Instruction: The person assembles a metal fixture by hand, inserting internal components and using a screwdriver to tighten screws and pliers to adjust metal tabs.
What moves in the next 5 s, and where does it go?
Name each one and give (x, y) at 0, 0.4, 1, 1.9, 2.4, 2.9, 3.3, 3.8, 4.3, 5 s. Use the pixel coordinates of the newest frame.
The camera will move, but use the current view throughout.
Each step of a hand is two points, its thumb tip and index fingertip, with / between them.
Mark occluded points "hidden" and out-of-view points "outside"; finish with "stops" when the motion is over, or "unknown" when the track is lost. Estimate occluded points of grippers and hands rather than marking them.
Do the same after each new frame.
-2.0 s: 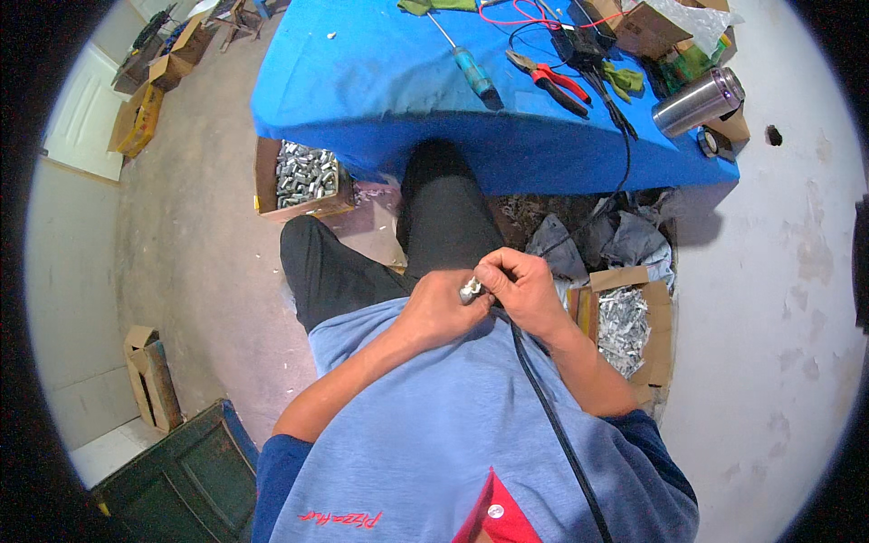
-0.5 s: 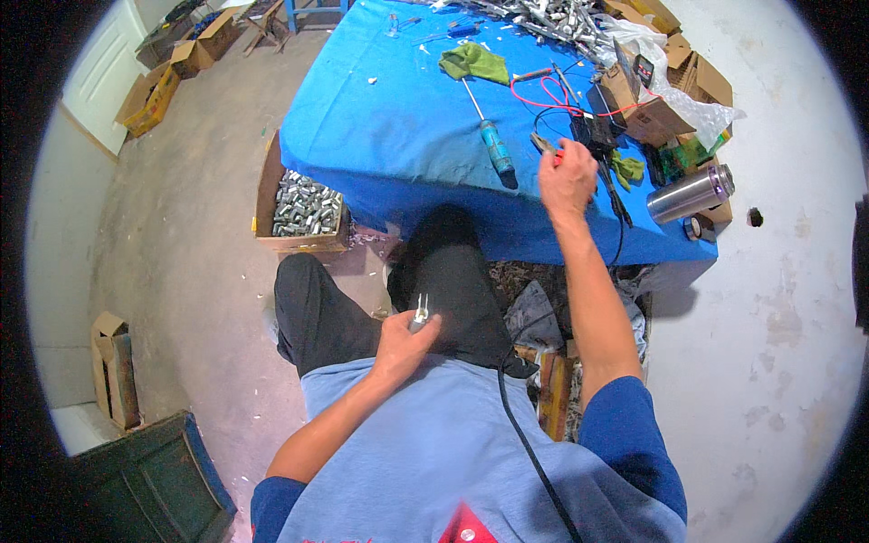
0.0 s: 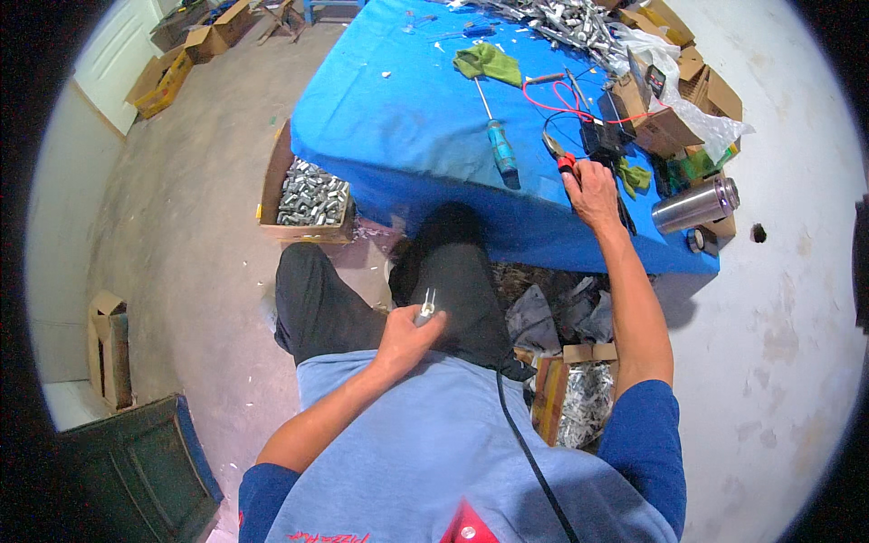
red and black pliers: (569, 166) (558, 276) (499, 348) (482, 350) (487, 344) (483, 343) (483, 348) (491, 329) (481, 334) (474, 333)
right hand: (566, 178)/(579, 175) (586, 293)/(540, 267) (513, 377)/(495, 339) (502, 378)/(479, 370) (507, 374)/(485, 366) (503, 368)/(484, 365) (500, 373)/(488, 343) (503, 361)/(486, 338) (497, 365)/(493, 319) (490, 365)/(477, 343)

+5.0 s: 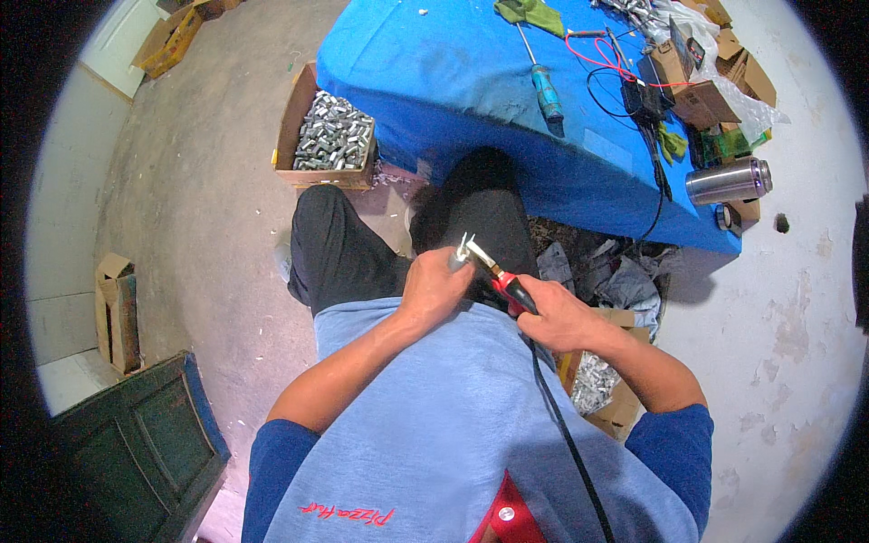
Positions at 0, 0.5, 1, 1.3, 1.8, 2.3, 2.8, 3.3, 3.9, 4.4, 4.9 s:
red and black pliers: (506, 282) (520, 260) (515, 275) (517, 270) (522, 303) (523, 299) (516, 293) (501, 285) (517, 255) (510, 276) (512, 290)
silver cylindrical metal fixture: (459, 258) (455, 259) (461, 272) (464, 278) (464, 291) (467, 288) (460, 280) (451, 254) (453, 257) (454, 259) (457, 269)
small metal contact tab: (471, 239) (455, 242) (464, 253) (469, 259) (473, 275) (478, 268) (473, 260) (465, 240) (466, 240) (472, 235) (471, 247)
left hand: (468, 264)/(461, 269) (474, 257)/(461, 275) (482, 282)/(481, 288) (485, 287)/(494, 283) (478, 298)/(471, 302) (484, 296)/(478, 302) (488, 290)/(482, 302) (468, 258)/(461, 272) (492, 274)/(486, 277) (474, 266)/(464, 282) (484, 280)/(472, 297)
right hand: (524, 317)/(511, 293) (529, 308)/(504, 275) (544, 300)/(520, 254) (550, 289)/(523, 247) (552, 334)/(514, 317) (545, 330)/(515, 301) (540, 322)/(509, 284) (513, 325)/(507, 282) (534, 283)/(517, 239) (531, 316)/(511, 272) (536, 330)/(508, 287)

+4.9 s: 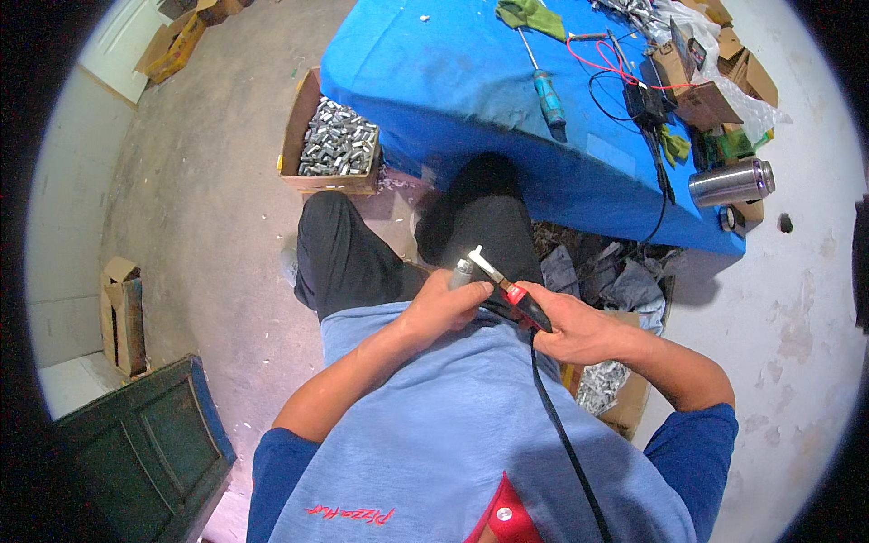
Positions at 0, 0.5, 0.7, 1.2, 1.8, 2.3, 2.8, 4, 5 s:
red and black pliers: (516, 295) (528, 288) (527, 273) (525, 285) (521, 308) (513, 330) (524, 301) (522, 300) (519, 311)
silver cylindrical metal fixture: (462, 274) (472, 300) (477, 302) (461, 282) (456, 289) (450, 300) (460, 287) (463, 296) (464, 289)
small metal contact tab: (475, 252) (485, 278) (493, 282) (477, 261) (473, 273) (464, 289) (475, 267) (476, 275) (475, 269)
left hand: (488, 286)/(477, 302) (500, 321)/(470, 335) (505, 326)/(476, 341) (479, 288)/(471, 299) (466, 287)/(453, 294) (474, 284)/(455, 299) (480, 297)/(483, 292) (476, 300)/(474, 298) (482, 299)/(472, 310)
right hand: (540, 335)/(512, 292) (537, 307)/(523, 266) (532, 279)/(520, 243) (547, 313)/(528, 262) (542, 340)/(520, 309) (543, 364)/(506, 352) (551, 333)/(515, 292) (547, 328)/(517, 282) (543, 356)/(515, 338)

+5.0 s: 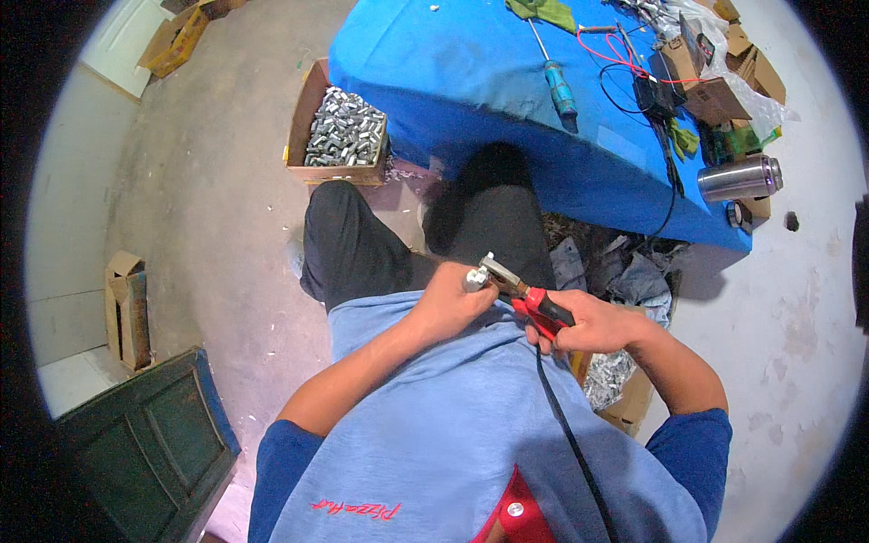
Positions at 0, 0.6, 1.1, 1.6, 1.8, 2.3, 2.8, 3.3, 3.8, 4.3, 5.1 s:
red and black pliers: (531, 303) (537, 297) (529, 288) (542, 212) (531, 232) (489, 217) (482, 226) (479, 244) (499, 242) (513, 264) (511, 261)
silver cylindrical metal fixture: (475, 280) (473, 282) (471, 276) (476, 306) (481, 279) (459, 255) (460, 265) (467, 274) (450, 258) stops
small metal contact tab: (487, 259) (487, 260) (483, 254) (516, 158) (502, 175) (466, 155) (456, 165) (442, 203) (464, 196) (473, 232) (462, 243)
left hand: (494, 290)/(483, 301) (502, 289)/(493, 304) (500, 289)/(493, 304) (521, 323)/(489, 345) (519, 279)/(489, 308) (473, 251)/(459, 264) (471, 271)/(462, 275) (488, 283)/(478, 286) (464, 254)/(450, 267) (458, 252)/(447, 260) (460, 260)/(449, 259)
right hand: (555, 348)/(527, 330) (563, 331)/(534, 297) (548, 322)/(531, 281) (546, 250)/(535, 211) (545, 277)/(514, 244) (476, 254)/(481, 225) (470, 261)/(472, 232) (481, 270)/(465, 229) (513, 275)/(494, 241) (534, 298)/(526, 252) (537, 289)/(525, 238)

